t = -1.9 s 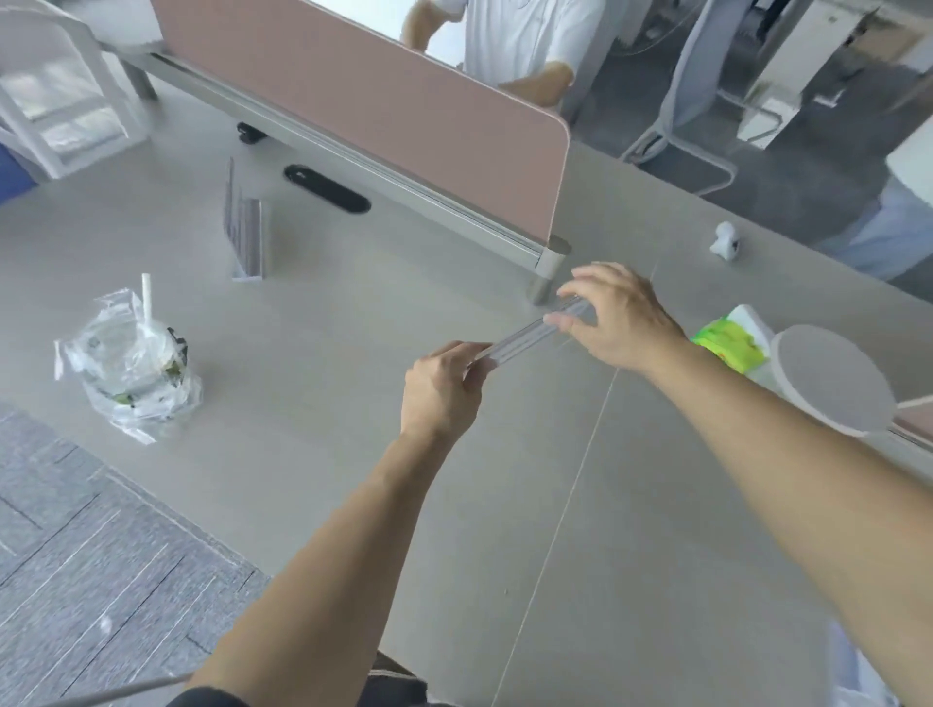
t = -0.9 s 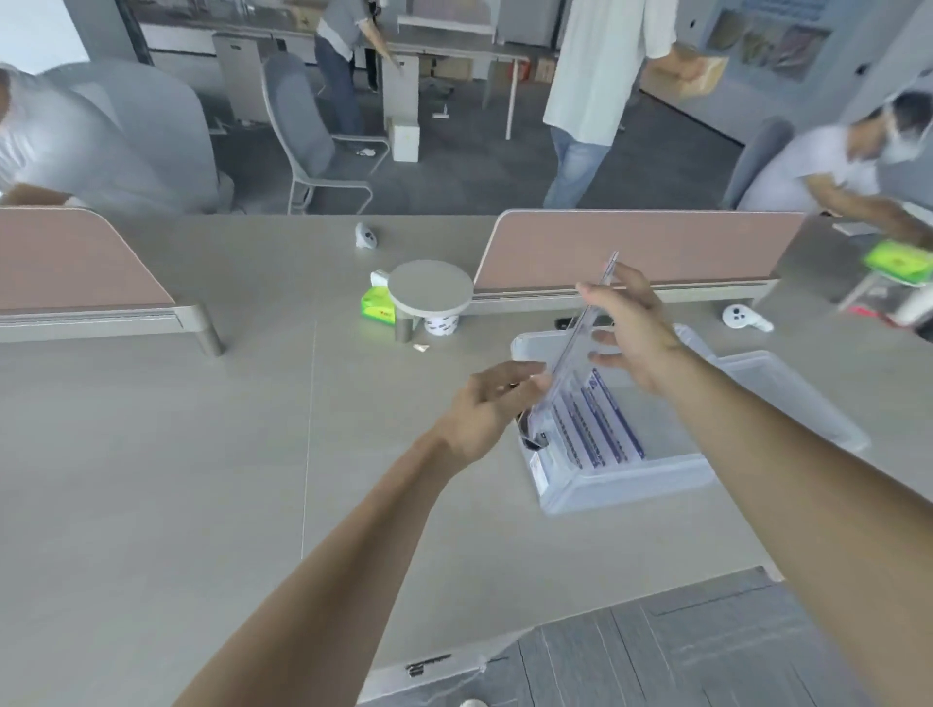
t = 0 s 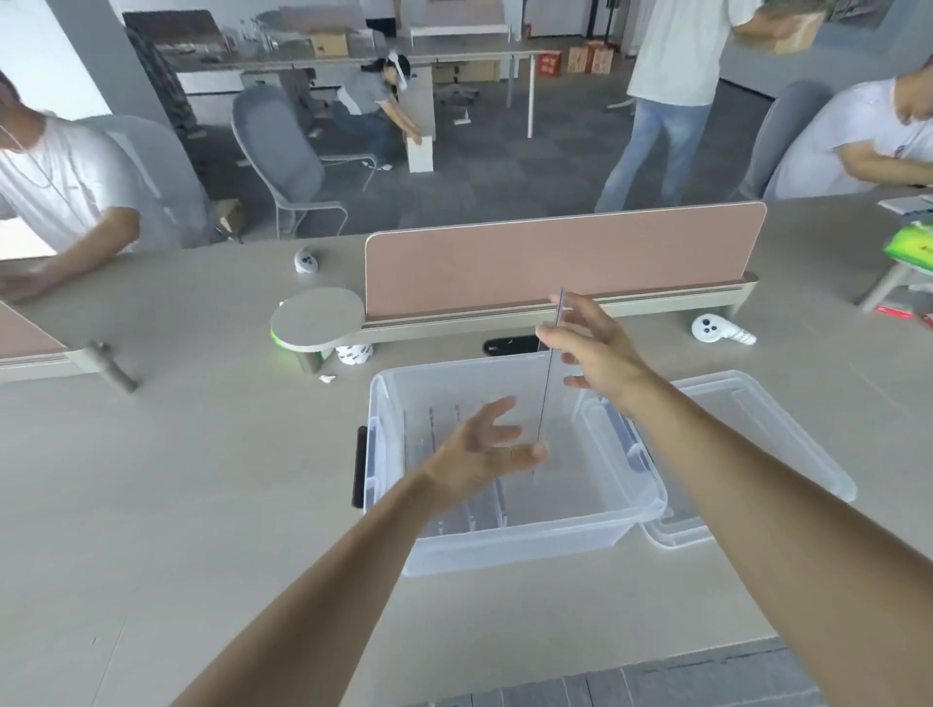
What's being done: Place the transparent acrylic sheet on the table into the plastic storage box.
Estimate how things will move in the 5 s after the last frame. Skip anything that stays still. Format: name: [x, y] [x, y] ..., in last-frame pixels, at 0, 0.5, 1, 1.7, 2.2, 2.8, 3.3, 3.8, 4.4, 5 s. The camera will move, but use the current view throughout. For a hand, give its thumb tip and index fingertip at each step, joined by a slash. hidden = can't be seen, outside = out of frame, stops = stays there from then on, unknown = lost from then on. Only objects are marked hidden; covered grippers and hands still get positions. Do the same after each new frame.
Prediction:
clear acrylic nameplate holder: [551, 376] [518, 397] [521, 425] [534, 451] [532, 455] [522, 451] [522, 454] [513, 467] stops
left hand: [548, 450]/[523, 399] [531, 440]/[520, 421] [529, 468]/[522, 469] [508, 449]/[499, 448] [406, 460]/[382, 426] [396, 462]/[381, 428] [393, 465]/[383, 428] [388, 460]/[373, 442] outside outside
right hand: [538, 326]/[549, 296] [505, 364]/[507, 342] [511, 412]/[500, 392] [517, 428]/[511, 388] [539, 500]/[519, 407] [523, 496]/[513, 403] [523, 495]/[512, 402] [485, 426]/[498, 418] [206, 649]/[207, 617] outside

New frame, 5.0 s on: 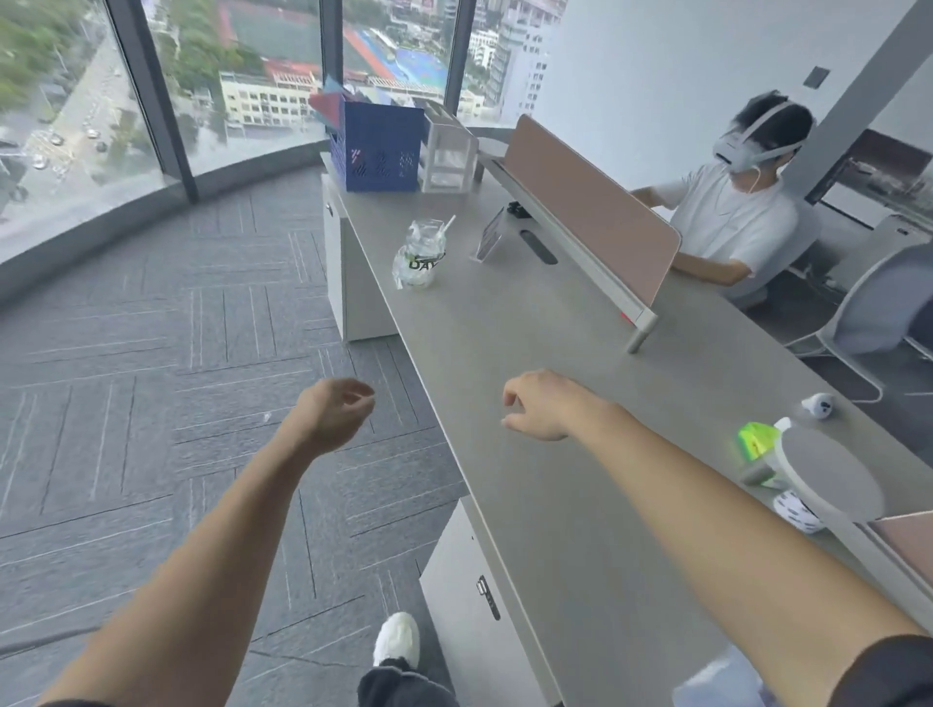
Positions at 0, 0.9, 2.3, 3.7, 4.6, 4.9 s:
clear acrylic nameplate holder: [491, 233] [491, 233] [525, 256] [853, 413] outside outside
left hand: [373, 398]/[374, 394] [485, 232]/[482, 233] [499, 267]/[512, 255] [797, 373]/[813, 367] outside outside
right hand: [503, 417]/[506, 401] [532, 249]/[539, 238] [520, 246]/[538, 245] [929, 463]/[929, 450] outside outside

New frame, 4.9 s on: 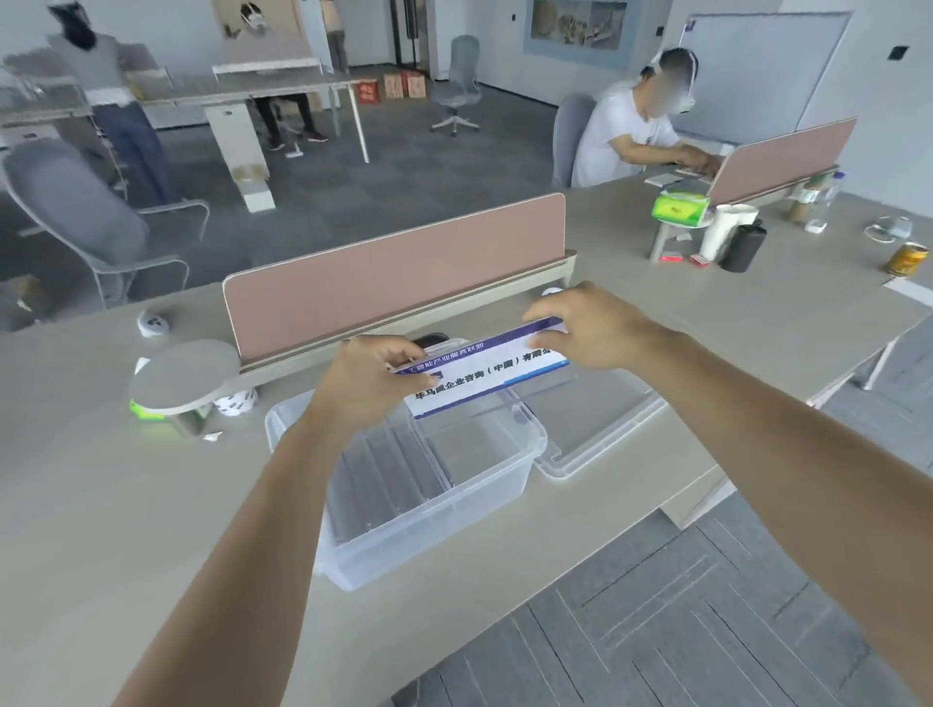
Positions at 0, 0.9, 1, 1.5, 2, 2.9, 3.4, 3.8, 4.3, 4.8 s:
clear acrylic nameplate holder: [483, 369] [442, 315] [445, 319] [448, 355] [442, 394] [447, 414] [448, 424] [448, 431] stops
left hand: [434, 378]/[431, 368] [429, 340]/[424, 351] [431, 340]/[431, 354] [454, 364]/[445, 378] [449, 416]/[417, 395] [408, 429]/[388, 422] [315, 461]/[279, 439] [307, 463]/[273, 436] [298, 465]/[274, 435] [299, 467]/[273, 437]
right hand: [528, 338]/[523, 330] [417, 271]/[412, 277] [408, 285]/[399, 286] [423, 339]/[417, 338] [426, 365]/[407, 359] [422, 401]/[423, 381] [454, 443]/[429, 397] [456, 457]/[428, 401] stops

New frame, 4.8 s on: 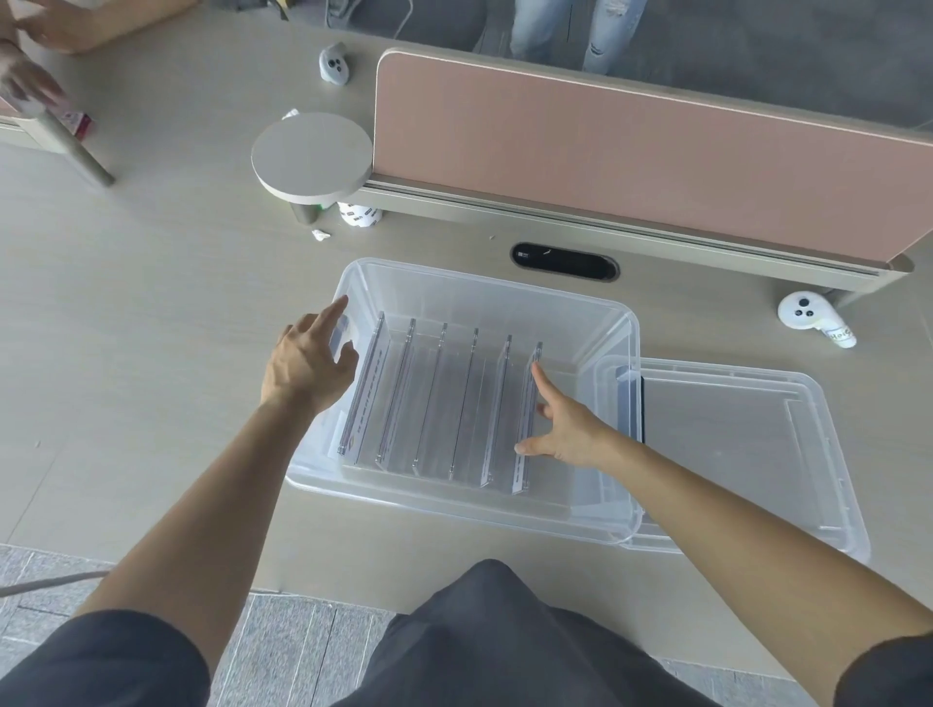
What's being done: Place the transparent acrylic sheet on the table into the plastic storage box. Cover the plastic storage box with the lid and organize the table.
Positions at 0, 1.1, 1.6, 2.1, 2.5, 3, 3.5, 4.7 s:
translucent plastic box lid: [741, 458] [741, 458] [741, 458] [713, 453] [722, 455] [832, 402] [888, 532] [729, 412]
left hand: [347, 348]/[340, 297] [677, 377]/[679, 359] [717, 447]/[675, 374] [686, 436]/[672, 346] [697, 423]/[699, 335] [796, 338]/[795, 300] [890, 485]/[879, 460] [662, 515]/[697, 484]
right hand: [516, 452]/[535, 361] [752, 395]/[753, 378] [775, 415]/[775, 379] [763, 432]/[746, 367] [773, 430]/[759, 369] [897, 374]/[920, 329] outside [807, 535]/[806, 505]

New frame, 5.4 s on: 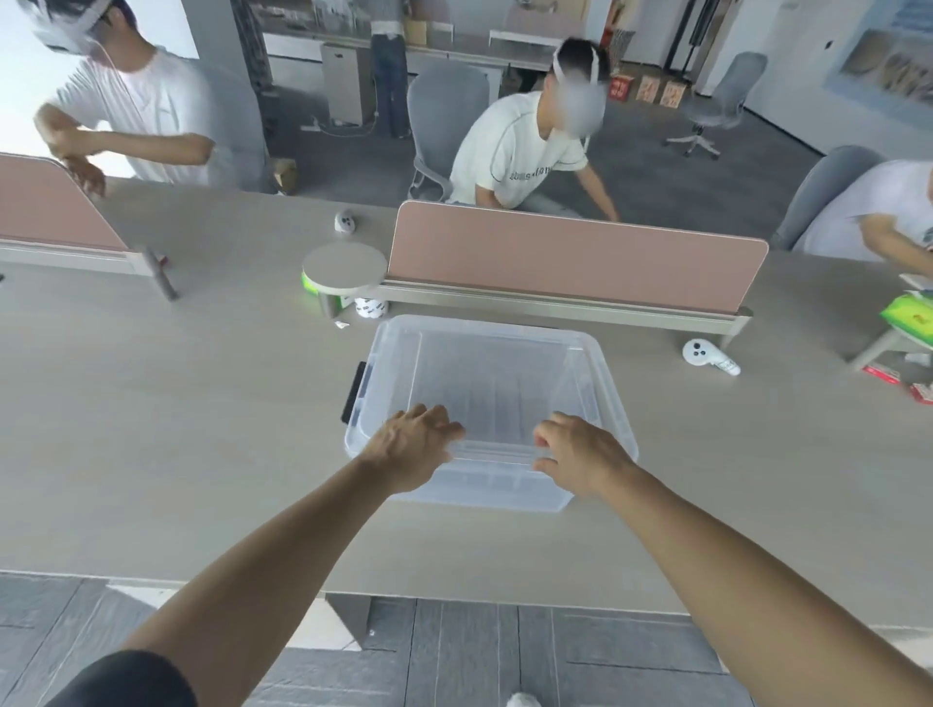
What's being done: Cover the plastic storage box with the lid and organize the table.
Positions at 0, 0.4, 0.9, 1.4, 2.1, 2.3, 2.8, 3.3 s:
translucent plastic box lid: [491, 391] [478, 393] [475, 399] [471, 411] stops
left hand: [448, 449]/[462, 430] [430, 458]/[442, 438] [460, 385]/[445, 376] [470, 389]/[451, 350] [394, 362]/[352, 343] [376, 365]/[354, 384] [378, 382]/[355, 395] [442, 386]/[355, 396]
right hand: [533, 456]/[541, 443] [511, 465]/[522, 451] [509, 394]/[519, 365] [493, 384]/[499, 356] [560, 363]/[589, 345] [579, 375]/[593, 384] [598, 403]/[606, 405] [532, 397]/[593, 401]

